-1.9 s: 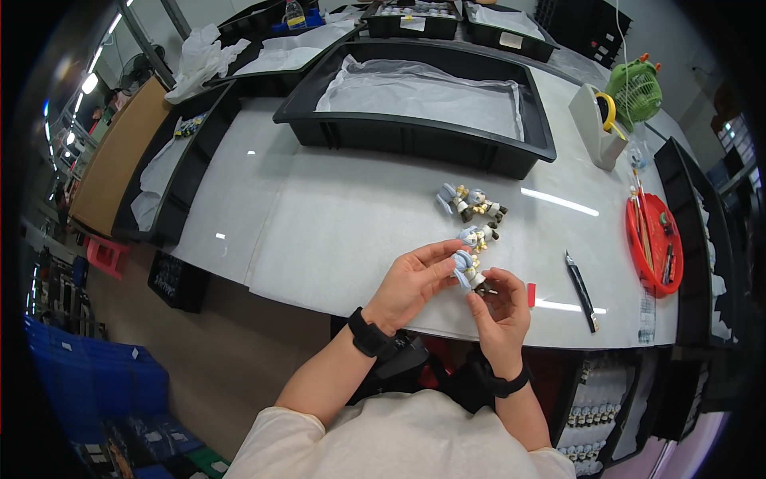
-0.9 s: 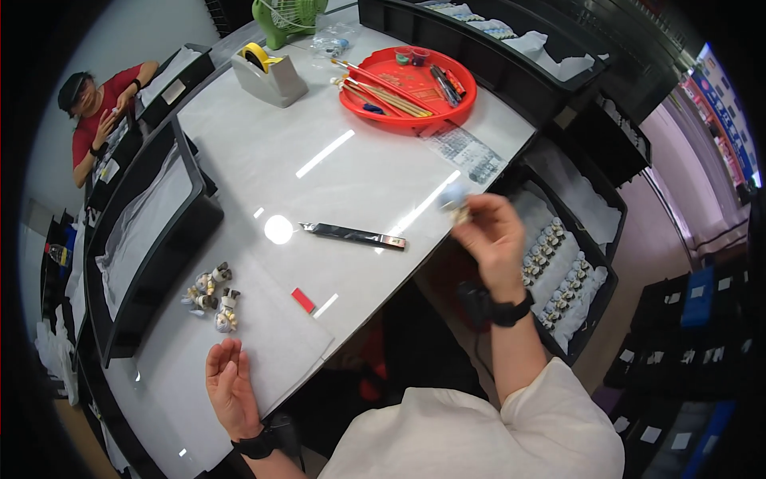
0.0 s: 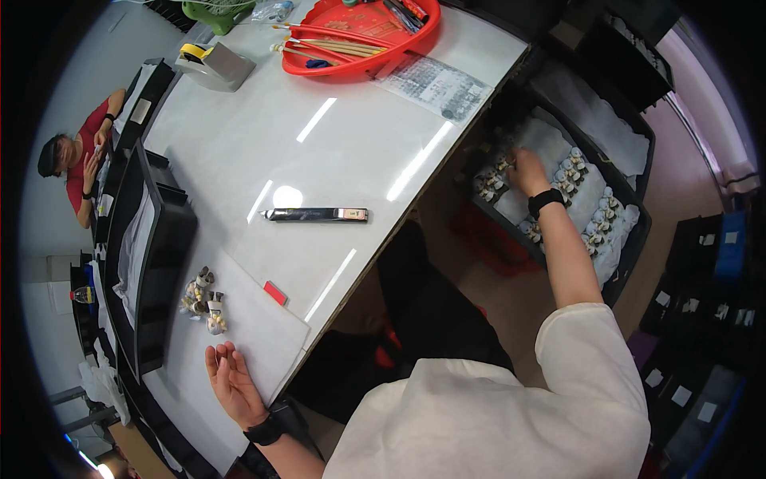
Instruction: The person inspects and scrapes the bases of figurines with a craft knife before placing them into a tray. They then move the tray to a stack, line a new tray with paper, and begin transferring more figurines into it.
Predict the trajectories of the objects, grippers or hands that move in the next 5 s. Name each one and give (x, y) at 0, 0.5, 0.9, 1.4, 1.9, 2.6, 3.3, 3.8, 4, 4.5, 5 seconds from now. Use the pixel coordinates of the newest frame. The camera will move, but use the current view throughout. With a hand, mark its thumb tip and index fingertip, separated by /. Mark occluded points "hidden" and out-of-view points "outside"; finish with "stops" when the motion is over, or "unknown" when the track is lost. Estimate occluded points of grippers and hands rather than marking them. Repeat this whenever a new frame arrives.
blue-haired figurine: (215, 314) (215, 314) (215, 314) (215, 314) (215, 314) (221, 338) (226, 352) stops
left hand: (222, 362)/(212, 345) (223, 361)/(213, 344) (202, 370)/(194, 353) (210, 379)/(205, 361) (207, 370)/(202, 355) (230, 351)/(220, 333) (220, 361)/(214, 341) stops
right hand: (511, 167)/(513, 159) (356, 284)/(356, 275) (241, 384)/(240, 375) (462, 288)/(465, 276) (444, 306)/(442, 308) (233, 333)/(227, 308) (237, 346)/(246, 347) (248, 353)/(239, 338) (257, 358)/(240, 338) stops

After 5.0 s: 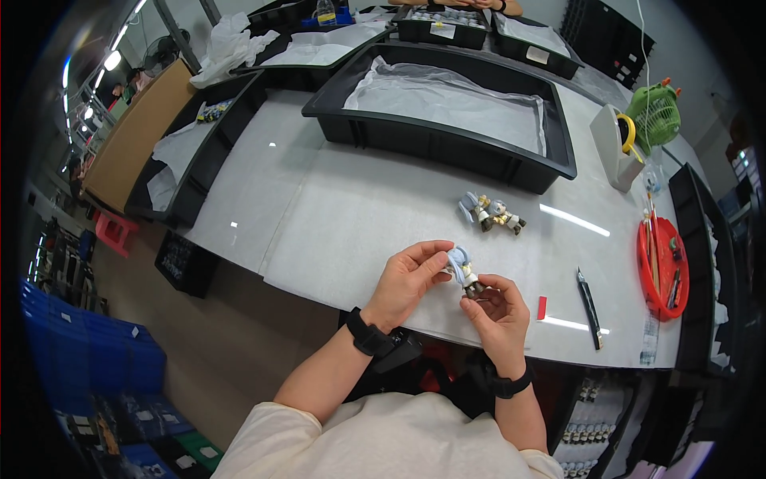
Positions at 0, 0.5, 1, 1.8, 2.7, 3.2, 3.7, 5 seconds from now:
blue-haired figurine: (463, 271) (463, 271) (463, 271) (464, 277) (465, 279) (465, 278) (466, 278) (469, 305)
black craft knife: (589, 308) (589, 308) (589, 308) (587, 319) (515, 316) (515, 312) (526, 323) (518, 356)
left hand: (441, 257)/(453, 246) (451, 273)/(455, 245) (459, 285)/(458, 244) (458, 293)/(461, 249) (458, 297)/(461, 251) (461, 294)/(462, 248) (459, 294)/(462, 248) (465, 325)/(467, 276)
right hand: (465, 303)/(479, 278) (464, 303)/(479, 278) (510, 319)/(528, 287) (584, 334)/(592, 302) (512, 310)/(520, 283) (494, 304)/(504, 292) (494, 312)/(506, 294) (482, 332)/(496, 315)

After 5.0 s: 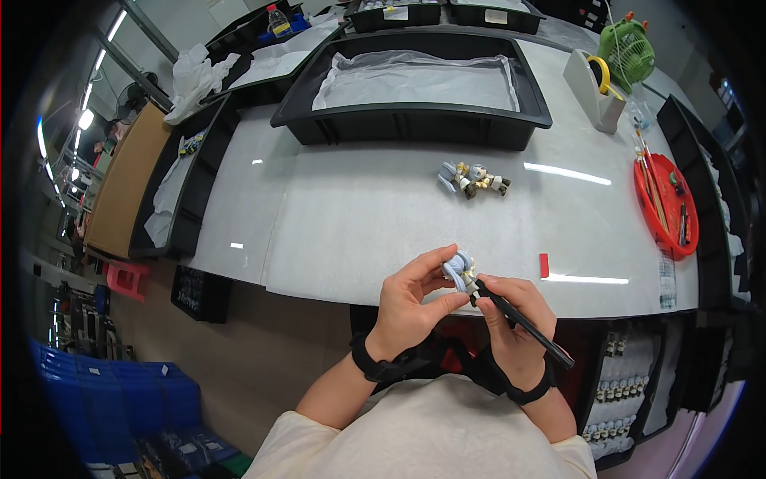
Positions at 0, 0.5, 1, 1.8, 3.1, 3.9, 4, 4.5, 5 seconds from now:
blue-haired figurine: (463, 275) (463, 276) (464, 274) (465, 272) (515, 334) (622, 344) (620, 342) (619, 338) (628, 345)
black craft knife: (522, 320) (519, 321) (521, 324) (569, 306) (592, 245) stops
right hand: (479, 301)/(490, 281) (478, 302)/(489, 282) (480, 303)/(490, 287) (532, 282)/(541, 268) (573, 353)/(556, 333) (624, 346)/(628, 342) (624, 347)/(627, 343) (617, 345)/(622, 342) (654, 320)/(657, 311)

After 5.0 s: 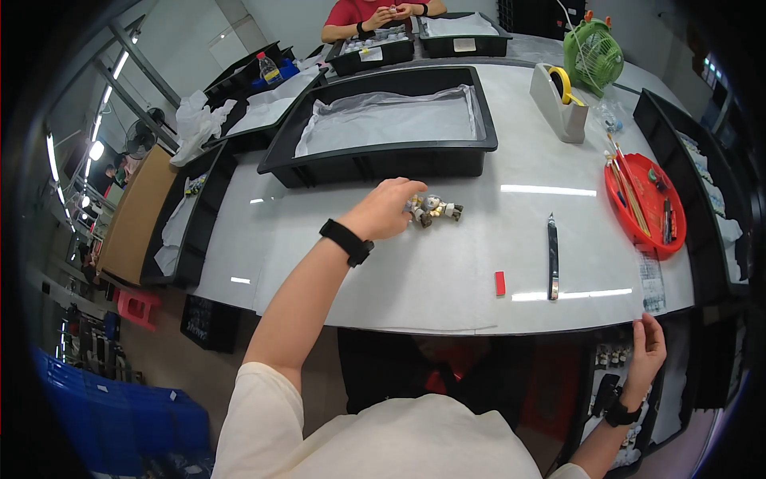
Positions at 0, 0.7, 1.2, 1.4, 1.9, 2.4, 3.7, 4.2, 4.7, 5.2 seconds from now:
blue-haired figurine: (416, 212) (415, 296) (409, 291) (411, 289) (441, 298) (454, 294) (461, 299) (463, 299) (463, 316) (631, 331)
left hand: (411, 214)/(421, 192) (406, 310)/(426, 281) (386, 281)/(401, 264) (391, 278)/(406, 264) (421, 283)/(436, 273) (427, 281)/(441, 270) (428, 285)/(447, 272) (431, 286)/(446, 274) (443, 312)/(456, 291) (450, 323)/(462, 305)
right hand: (640, 324)/(644, 314) (439, 321)/(422, 300) (429, 324)/(426, 297) (433, 322)/(433, 295) (460, 319)/(451, 300) (469, 312)/(459, 296) (459, 323)/(482, 301) (459, 326)/(481, 305) (482, 320)/(482, 304) (635, 342)/(646, 329)

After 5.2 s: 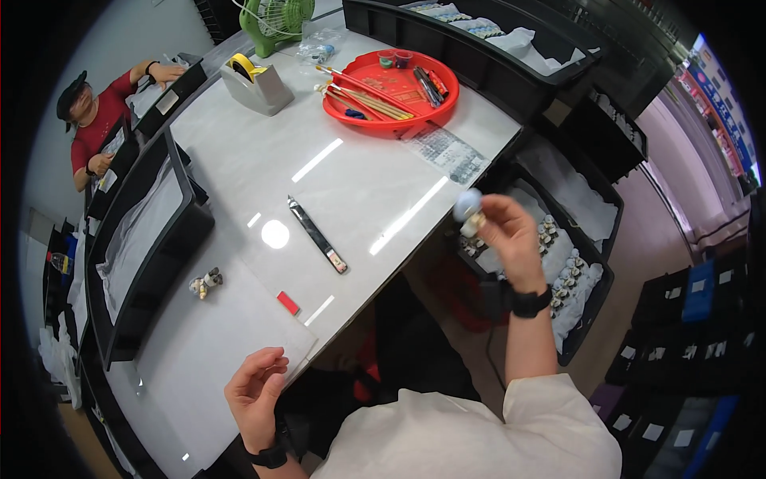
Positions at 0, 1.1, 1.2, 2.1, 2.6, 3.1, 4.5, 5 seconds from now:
blue-haired figurine: (470, 212) (504, 212) stops
blue-haired figurine: (206, 283) (206, 283) (208, 284) (263, 365) (264, 361) (265, 362) (296, 379) (522, 195)
left hand: (283, 377)/(275, 356) (203, 307)/(198, 283) (200, 296)/(195, 272) (237, 369)/(238, 358) (236, 361)/(240, 350) (239, 362)/(241, 351) (283, 388)/(275, 366) (256, 349)/(256, 341)
right hand: (478, 224)/(478, 203) (517, 190)/(520, 180) (516, 189)/(517, 178) (292, 353)/(280, 355) (294, 351)/(282, 350) (295, 355)/(283, 349) (321, 377)/(300, 360) (523, 200)/(527, 193)

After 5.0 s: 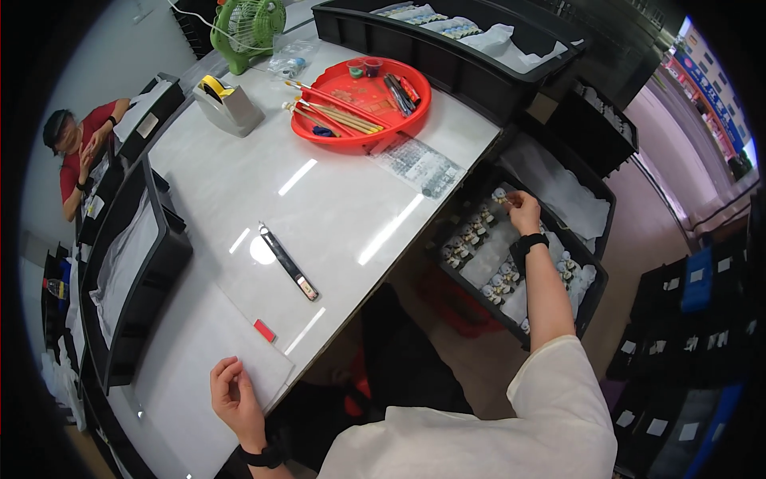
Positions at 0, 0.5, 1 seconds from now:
right hand: (505, 204)/(509, 196) (495, 209)/(497, 202) (482, 245)/(475, 229)

